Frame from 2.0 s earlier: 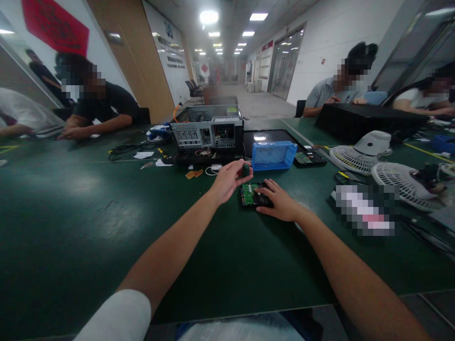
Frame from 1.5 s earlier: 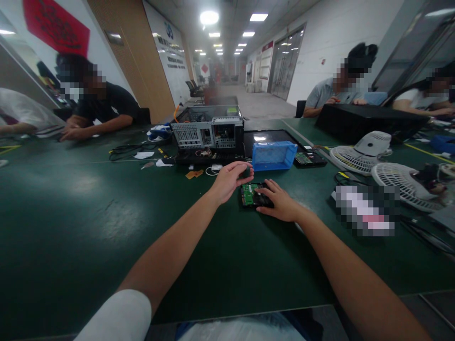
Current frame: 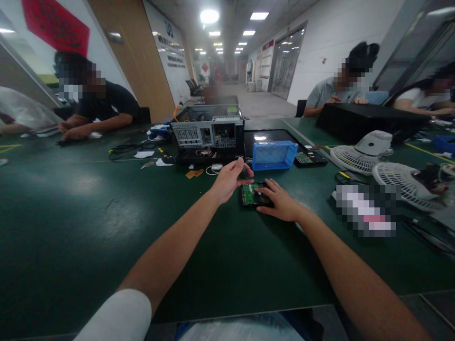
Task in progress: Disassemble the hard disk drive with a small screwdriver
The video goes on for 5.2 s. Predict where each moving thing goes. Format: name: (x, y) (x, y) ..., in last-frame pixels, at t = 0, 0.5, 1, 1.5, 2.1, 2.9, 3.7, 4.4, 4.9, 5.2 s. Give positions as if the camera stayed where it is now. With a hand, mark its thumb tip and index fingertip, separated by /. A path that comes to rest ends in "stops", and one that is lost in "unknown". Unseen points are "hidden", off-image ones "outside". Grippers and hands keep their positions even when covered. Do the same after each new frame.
small dark green screwdriver: (243, 175) (244, 175) (244, 177) (244, 176) (243, 175) (185, 191) hidden hidden hidden hidden
left hand: (244, 157)/(249, 168) (248, 163)/(247, 165) (249, 164)/(252, 168) (248, 164)/(246, 165) (248, 164)/(247, 166) (200, 171)/(200, 172) (202, 192)/(202, 192) (242, 193)/(244, 193) (247, 196)/(247, 197) (242, 190)/(243, 190)

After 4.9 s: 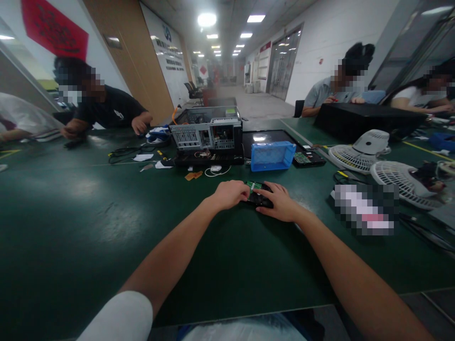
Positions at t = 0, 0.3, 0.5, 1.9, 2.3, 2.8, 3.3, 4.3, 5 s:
hard disk drive with green circuit board: (257, 194) (257, 194) (257, 194) (257, 195) (257, 194) (257, 198) (260, 206) stops
left hand: (246, 197)/(246, 198) (241, 191)/(243, 191) (239, 193)/(242, 194) (244, 194)/(244, 195) (242, 193)/(243, 195) (231, 177)/(236, 169) (241, 174)/(240, 168) (242, 174)/(243, 165) (244, 175)/(248, 165)
right hand: (259, 209)/(255, 189) (259, 209)/(254, 189) (259, 209)/(255, 189) (259, 208)/(255, 189) (259, 209)/(255, 189) (256, 209)/(257, 191) (261, 197)/(260, 184) (265, 192)/(264, 187) (264, 192)/(264, 187)

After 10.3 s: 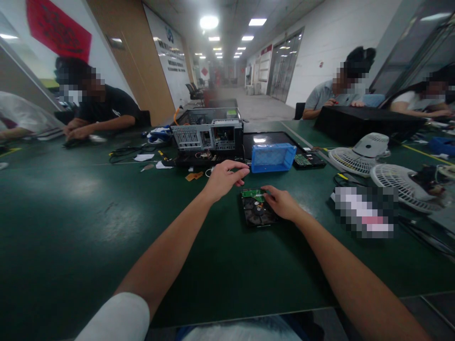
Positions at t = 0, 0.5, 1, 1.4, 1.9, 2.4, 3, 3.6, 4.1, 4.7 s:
left hand: (249, 171)/(249, 168) (247, 169)/(247, 165) (244, 168)/(248, 169) (247, 170)/(249, 169) (245, 170)/(249, 170) (240, 170)/(245, 168) (244, 168)/(246, 173) (238, 157)/(244, 175) (239, 169)/(246, 173) (242, 169)/(247, 172)

